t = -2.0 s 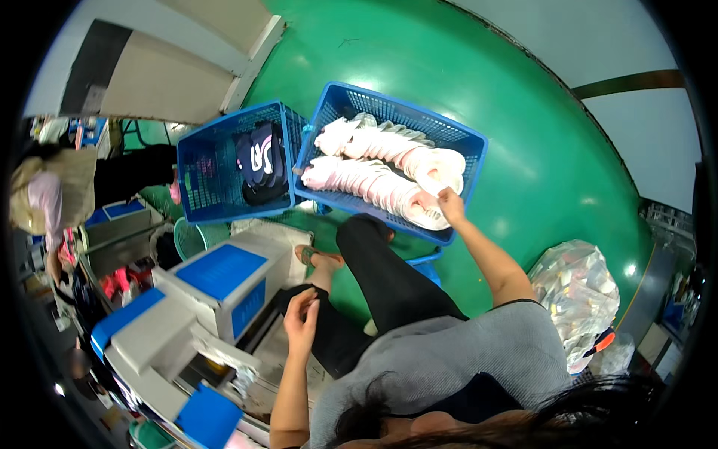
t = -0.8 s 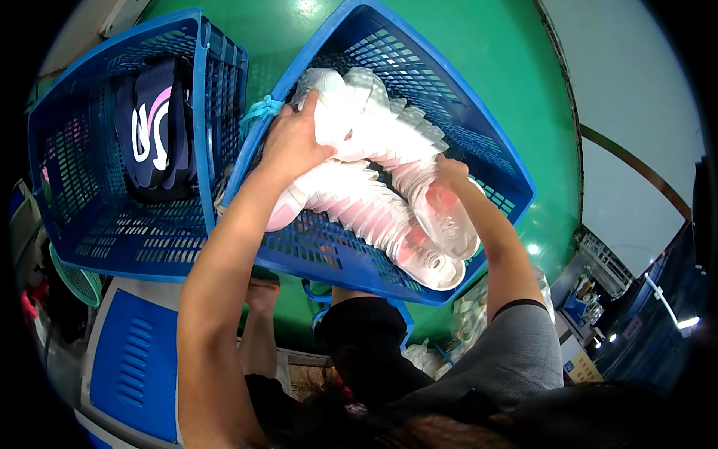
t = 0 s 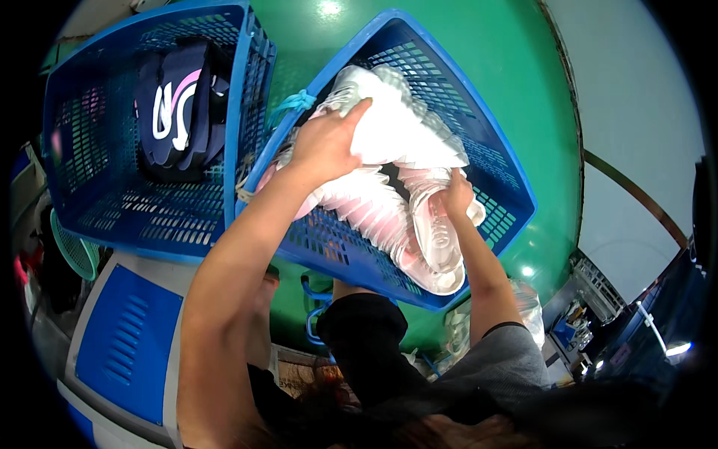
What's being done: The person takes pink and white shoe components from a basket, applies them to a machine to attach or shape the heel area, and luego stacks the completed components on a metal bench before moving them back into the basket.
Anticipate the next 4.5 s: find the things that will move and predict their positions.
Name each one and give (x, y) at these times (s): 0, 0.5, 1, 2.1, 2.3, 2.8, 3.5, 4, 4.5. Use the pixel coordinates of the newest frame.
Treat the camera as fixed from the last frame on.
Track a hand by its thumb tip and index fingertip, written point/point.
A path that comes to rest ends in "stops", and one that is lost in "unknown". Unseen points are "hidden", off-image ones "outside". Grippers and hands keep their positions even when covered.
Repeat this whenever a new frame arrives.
long nested stack of pink and white shoe uppers: (409, 140) (448, 265) hidden (448, 422) (453, 392) (383, 423) outside outside outside
left hand: (351, 156)/(367, 103) outside unknown
right hand: (447, 190)/(450, 172) (493, 275)/(500, 263) (512, 437)/(541, 443) outside outside outside/(387, 430) outside/(376, 423) outside outside

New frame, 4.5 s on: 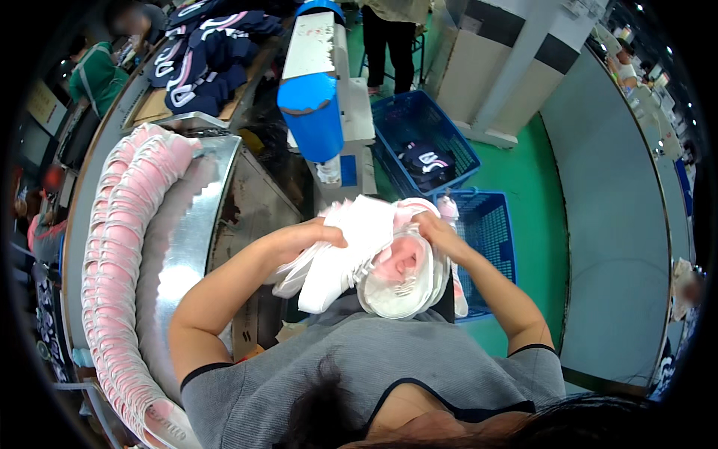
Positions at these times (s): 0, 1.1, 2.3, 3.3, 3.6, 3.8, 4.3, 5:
long nested stack of pink and white shoe uppers: (406, 267) (401, 251) stops
small bunch of pink and white shoe uppers: (337, 249) (276, 205) (269, 234) (292, 181) (294, 187) (222, 191) (177, 167) (175, 174)
pink and white shoe upper: hidden hidden hidden (336, 219) (337, 227) (338, 226) (337, 215) (295, 193)
left hand: (344, 246)/(360, 236) (298, 187)/(308, 189) (307, 217)/(315, 218) (314, 176)/(317, 170) (293, 170)/(301, 166) (238, 181)/(231, 171) (196, 126)/(198, 133) (317, 180)/(320, 180)
right hand: (420, 218)/(412, 222) (327, 200)/(334, 189) (373, 174)/(369, 181) (338, 173)/(341, 177) (344, 165)/(346, 174) (353, 176)/(355, 184) (354, 190)/(354, 189) (338, 177)/(340, 178)

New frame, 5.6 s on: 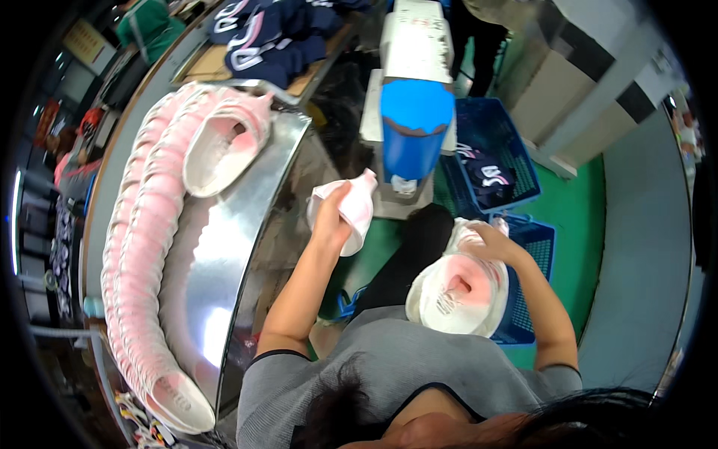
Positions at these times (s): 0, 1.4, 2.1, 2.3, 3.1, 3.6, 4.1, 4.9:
small bunch of pink and white shoe uppers: hidden (402, 239) (381, 223) (391, 221) (361, 222) (380, 211) (371, 225) (372, 203)
left hand: (344, 182)/(352, 177) (432, 235)/(429, 218) (372, 205)/(382, 204) (388, 213)/(394, 208) (368, 191)/(378, 198) (391, 178)/(395, 179) (350, 201)/(355, 199) (388, 189)/(384, 175)
right hand: (460, 245)/(464, 226) (470, 222)/(482, 198) (449, 213)/(445, 207) (453, 213)/(449, 206) (405, 207)/(411, 201) (414, 184)/(410, 188) (454, 194)/(447, 199) (410, 188)/(412, 191)

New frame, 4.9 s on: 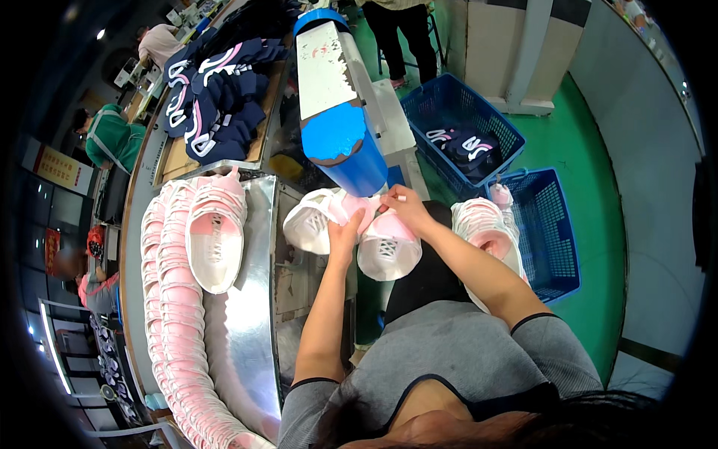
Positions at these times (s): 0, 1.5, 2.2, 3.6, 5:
small bunch of pink and white shoe uppers: (353, 230) (334, 232) (340, 258) hidden hidden
small bunch of pink and white shoe uppers: hidden hidden hidden (383, 262) (379, 240)
left hand: (360, 212)/(354, 201) (360, 209)/(356, 202) (327, 242)/(330, 230) (388, 223)/(405, 214) (346, 199)/(353, 196)
right hand: (382, 201)/(386, 203) (382, 192)/(388, 193) (434, 221)/(433, 203) (422, 234)/(444, 192) (414, 178)/(410, 180)

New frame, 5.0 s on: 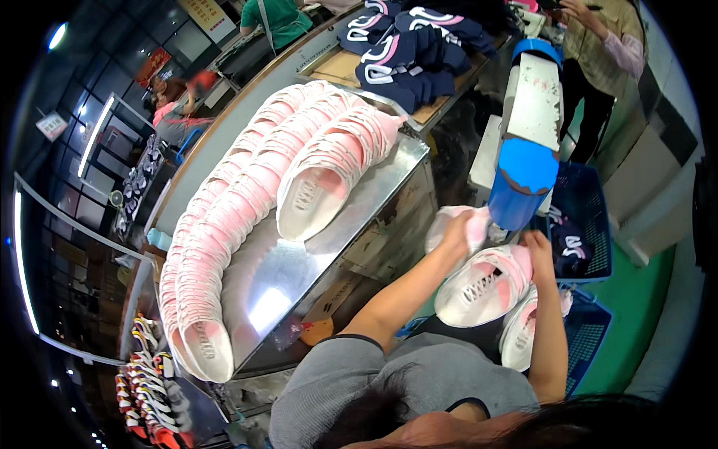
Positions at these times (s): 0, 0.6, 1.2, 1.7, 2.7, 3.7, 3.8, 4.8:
small bunch of pink and white shoe uppers: (471, 264) (425, 251) (454, 221) (443, 238) (294, 220) (294, 220) (294, 220) hidden
pink and white shoe upper: hidden hidden (475, 271) (490, 279) (452, 268) (455, 243) (444, 256) (289, 242)
left hand: (468, 212)/(474, 213) (447, 246)/(450, 241) (478, 231)/(477, 221) (446, 216)/(451, 212) (378, 251)/(368, 236) (452, 216)/(461, 214) (445, 242)/(449, 238) (321, 225)/(309, 217)
right hand: (529, 237)/(524, 236) (519, 255)/(523, 252) (496, 235)/(496, 240) (523, 235)/(517, 243) (501, 259)/(497, 255) (535, 277)/(545, 257) (537, 316)/(552, 289) (565, 288)/(585, 271)

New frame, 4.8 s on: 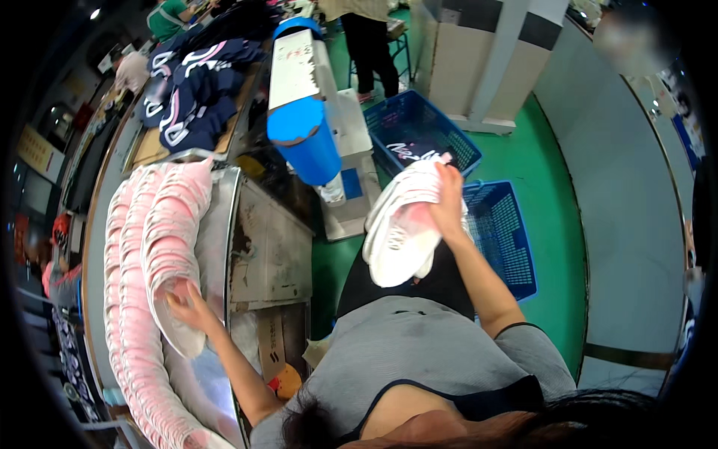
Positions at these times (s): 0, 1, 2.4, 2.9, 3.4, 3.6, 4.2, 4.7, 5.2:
small bunch of pink and white shoe uppers: (404, 224) (315, 248) (336, 237) (315, 249) (301, 225) (309, 215) (320, 242) (281, 229) (305, 221)
left hand: (194, 283)/(182, 283) (309, 240)/(314, 235) (301, 234)/(307, 231) (332, 238)/(326, 231) (314, 212)/(308, 205) (317, 200)/(313, 191) (295, 233)/(293, 229) (318, 213)/(300, 200) (317, 203)/(313, 197)
right hand: (431, 192)/(439, 167) (356, 208)/(354, 209) (386, 178)/(383, 187) (349, 201)/(343, 211) (333, 205)/(338, 204) (340, 192)/(342, 197) (378, 176)/(378, 185) (338, 192)/(341, 194) (337, 185)/(342, 186)

